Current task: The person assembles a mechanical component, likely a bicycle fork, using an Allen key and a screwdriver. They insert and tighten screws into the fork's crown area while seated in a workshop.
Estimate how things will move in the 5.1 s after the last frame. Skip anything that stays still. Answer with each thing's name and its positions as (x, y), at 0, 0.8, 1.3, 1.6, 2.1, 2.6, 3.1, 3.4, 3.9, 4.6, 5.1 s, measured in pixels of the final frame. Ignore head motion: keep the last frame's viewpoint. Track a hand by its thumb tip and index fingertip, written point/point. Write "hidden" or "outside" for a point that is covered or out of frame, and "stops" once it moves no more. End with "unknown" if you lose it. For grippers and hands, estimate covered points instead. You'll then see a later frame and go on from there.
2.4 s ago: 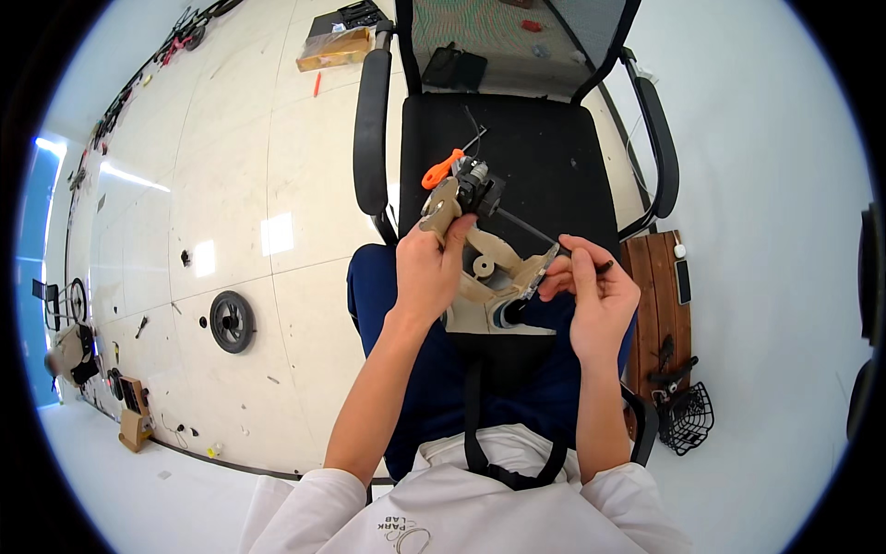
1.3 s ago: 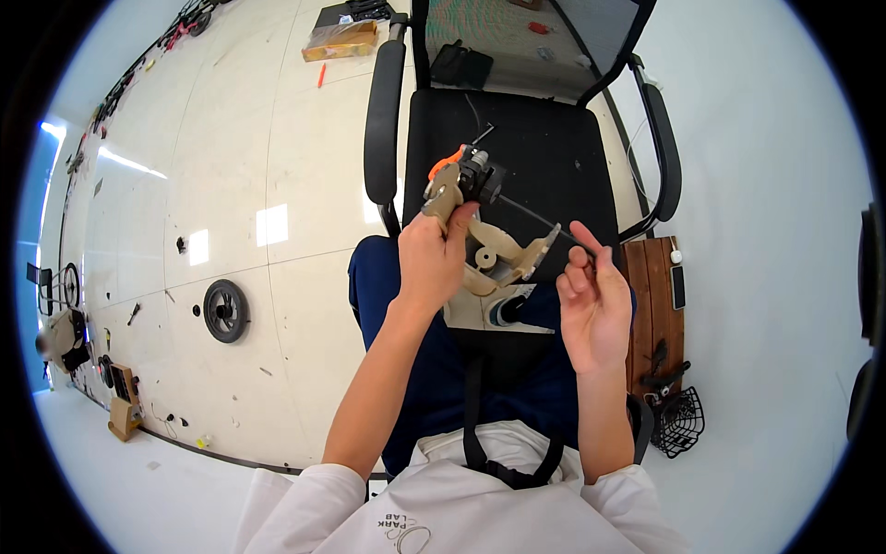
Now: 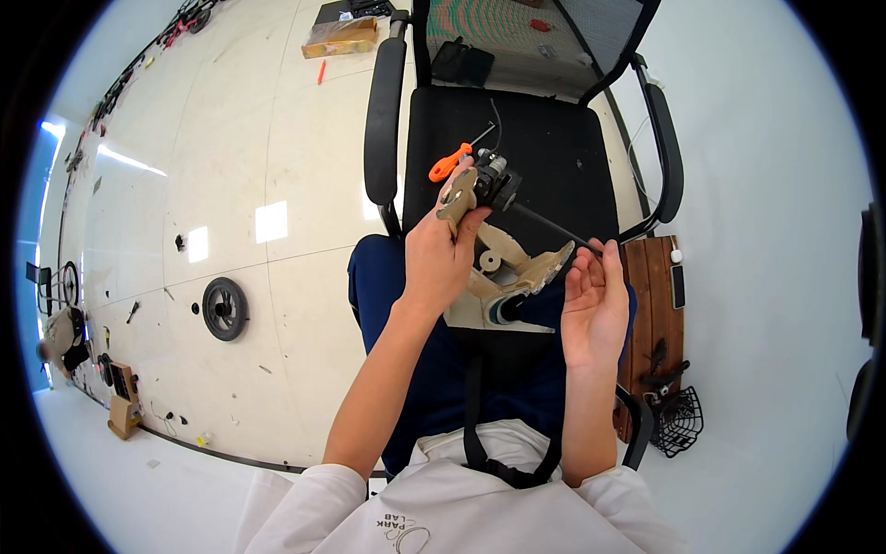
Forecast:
beige bicycle fork with brake caliper and grey frame stub: (487, 244) (482, 245) (492, 244) (487, 248) (486, 252) (489, 250) (480, 250) (483, 249) (482, 253) (477, 256) (461, 255)
long black Allen key: (562, 230) (560, 232) (561, 233) (556, 245) (559, 251) (565, 244) (555, 247) (552, 245) (552, 253) (552, 253) (530, 255)
small round silver screw cap: (509, 202) (497, 199) (511, 200) (504, 204) (507, 209) (510, 206) (501, 206) (505, 207) (502, 210) (505, 214) (486, 213)
left hand: (484, 205)/(475, 187) (473, 204)/(466, 208) (485, 206)/(474, 208) (481, 208)/(468, 220) (481, 211)/(470, 219) (483, 209)/(473, 215) (476, 210)/(466, 221) (478, 210)/(469, 215) (476, 212)/(466, 219) (477, 221)/(465, 173) (460, 221)/(449, 187)
right hand: (617, 247)/(594, 239) (589, 265)/(591, 247) (613, 271)/(594, 247) (593, 285)/(579, 267) (593, 276)/(594, 276) (610, 270)/(614, 240) (580, 285)/(576, 256) (578, 285)/(583, 248) (571, 280)/(561, 244) (549, 262)/(560, 267) (530, 264)/(519, 260)

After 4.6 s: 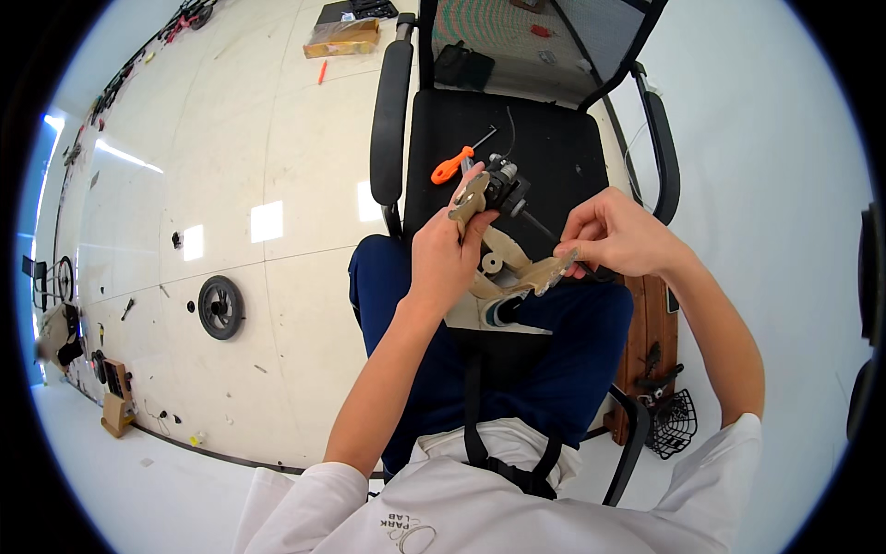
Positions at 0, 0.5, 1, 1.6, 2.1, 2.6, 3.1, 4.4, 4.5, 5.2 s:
beige bicycle fork with brake caliper and grey frame stub: (490, 248) (475, 248) (479, 245) (482, 245) (488, 246) (478, 244) (514, 237) (562, 229) (560, 229) (549, 193)
long black Allen key: (562, 245) (542, 247) (549, 242) (555, 249) (568, 244) (560, 226) hidden hidden hidden hidden
small round silver screw cap: (518, 208) (499, 207) (506, 204) (507, 203) (518, 205) (519, 218) (566, 187) (552, 179) (552, 179) (586, 139)
left hand: (490, 215)/(480, 169) (474, 214)/(464, 182) (483, 215)/(471, 165) (482, 212)/(468, 165) (491, 213)/(477, 163) (481, 212)/(468, 163) (506, 199)/(499, 183) (544, 188)/(541, 181) (541, 188)/(537, 181) (520, 164)/(514, 135)
right hand: (559, 253)/(569, 259) (542, 255)/(531, 252) (551, 248)/(559, 251) (530, 235)/(531, 250) (537, 237)/(558, 230) (532, 233)/(541, 226) (568, 191)/(567, 199) (567, 194)/(566, 190) (566, 195)/(565, 191) (595, 130)/(601, 128)

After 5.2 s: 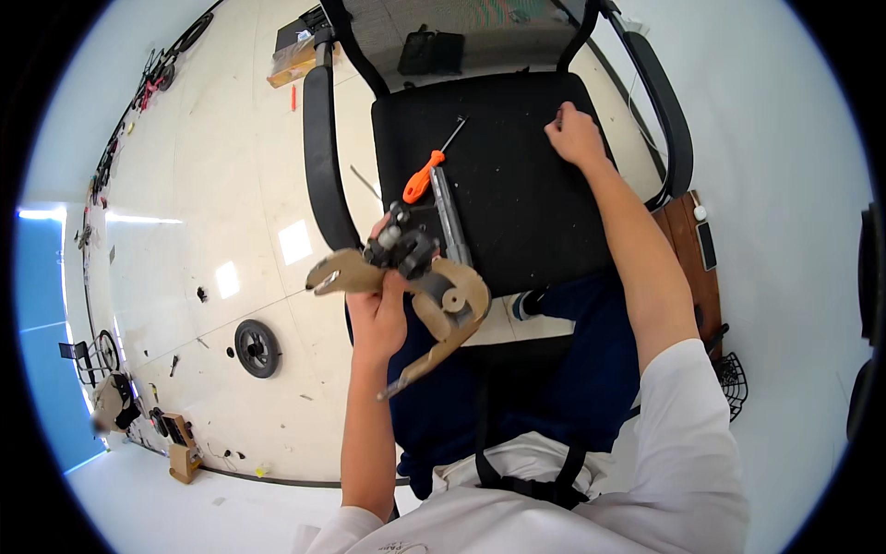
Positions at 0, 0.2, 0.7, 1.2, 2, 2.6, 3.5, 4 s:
beige bicycle fork with brake caliper and grey frame stub: (448, 294) (447, 255) (444, 257) (393, 440) (418, 434) (519, 505) (612, 286) (584, 255)
long black Allen key: hidden hidden hidden (458, 442) (491, 471) (638, 396) (716, 332) (680, 241)
small round silver screw cap: (558, 125) (564, 97) (549, 101) stops
left hand: (397, 269)/(385, 226) (394, 242)/(385, 202) (397, 243)/(389, 199) (380, 395)/(379, 363) (395, 414)/(417, 401) (476, 478)/(473, 451) (637, 281)/(642, 275) (641, 257)/(620, 222)
right hand: (552, 125)/(561, 119) (555, 84)/(563, 80) (559, 105)/(562, 105) (383, 456)/(406, 413) (433, 471)/(430, 439) (577, 514)/(592, 502) (722, 320)/(709, 307) (686, 249)/(683, 241)

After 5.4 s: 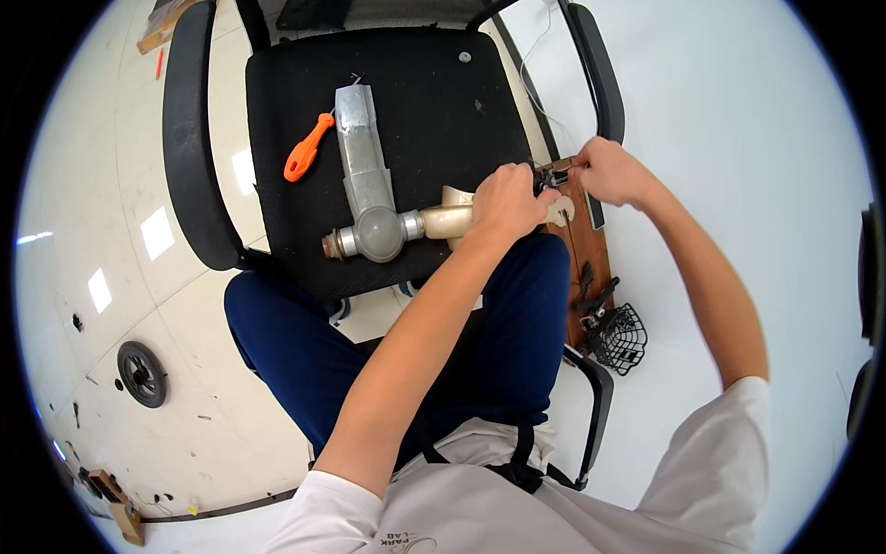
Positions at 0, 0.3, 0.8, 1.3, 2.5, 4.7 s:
beige bicycle fork with brake caliper and grey frame stub: (457, 220) (453, 222) (442, 220) (449, 219) (507, 213) (530, 218)
long black Allen key: (572, 166) (565, 167) (536, 162) (561, 173) (655, 159) (607, 198)
left hand: (555, 195)/(528, 181) (554, 199)/(525, 185) (537, 190)/(510, 181) (546, 187)/(519, 180) (595, 183)/(570, 176) (605, 222)/(593, 214)
right hand: (581, 175)/(582, 182) (572, 168)/(568, 185) (549, 166)/(554, 168) (559, 168)/(565, 176) (676, 164)/(646, 148) (617, 206)/(622, 208)

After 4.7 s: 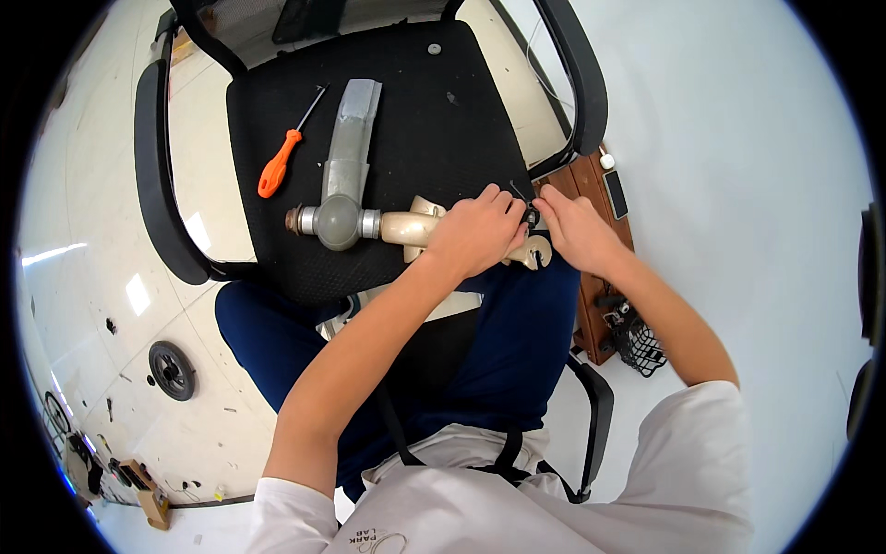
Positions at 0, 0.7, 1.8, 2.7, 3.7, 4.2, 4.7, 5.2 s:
beige bicycle fork with brake caliper and grey frame stub: (421, 230) (361, 255) (422, 272) (321, 383) (551, 358) (471, 500) (571, 363) (625, 361)
long black Allen key: (525, 195) (446, 223) (570, 252) hidden hidden hidden (680, 369) (700, 341)
left hand: (523, 226)/(508, 218) (447, 259)/(437, 246) (499, 320)/(459, 280) (376, 469)/(360, 406) (612, 381)/(622, 347) (582, 496)/(575, 493) (627, 369)/(633, 351) (657, 352)/(661, 347)
right hand: (538, 204)/(549, 206) (456, 231)/(465, 245) (535, 268)/(547, 272) (433, 500)/(467, 484) (664, 360)/(672, 355) (630, 509)/(624, 507) (678, 369)/(673, 364) (701, 341)/(694, 338)

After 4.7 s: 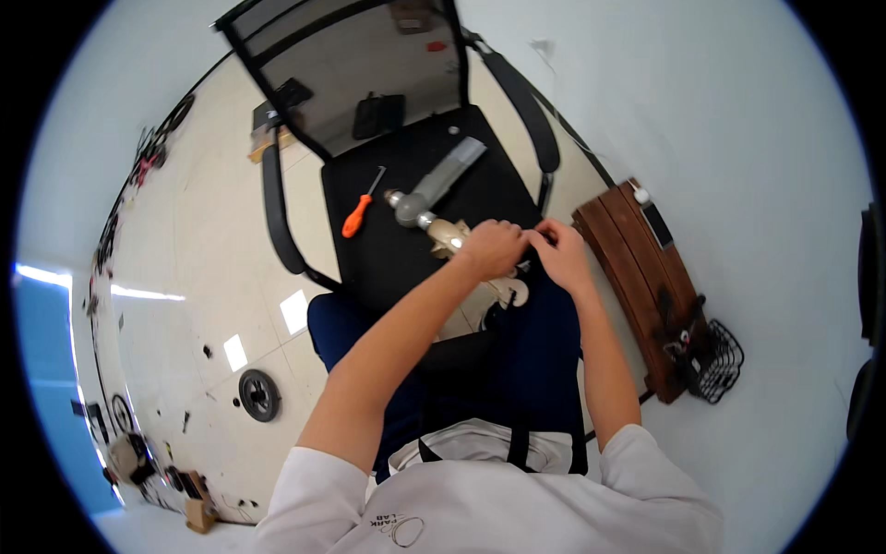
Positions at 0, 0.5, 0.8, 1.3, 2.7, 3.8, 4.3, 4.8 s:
beige bicycle fork with brake caliper and grey frame stub: (451, 237) (489, 233) (478, 230) (394, 315) (482, 225) (478, 227) (489, 225) (498, 227)
long black Allen key: (543, 237) (579, 227) (571, 223) hidden (571, 231) (566, 233) (575, 228) (581, 232)
left hand: (513, 254)/(515, 241) (544, 245)/(540, 237) (535, 246)/(532, 234) (477, 361)/(474, 354) (533, 237)/(537, 230) (536, 238)/(537, 228) (549, 234)/(543, 226) (553, 235)/(550, 226)
right hand: (529, 231)/(537, 236) (570, 221)/(575, 227) (558, 219)/(565, 225) (501, 342)/(520, 351) (562, 235)/(567, 234) (558, 235)/(564, 234) (567, 231)/(572, 229) (576, 234)/(579, 233)

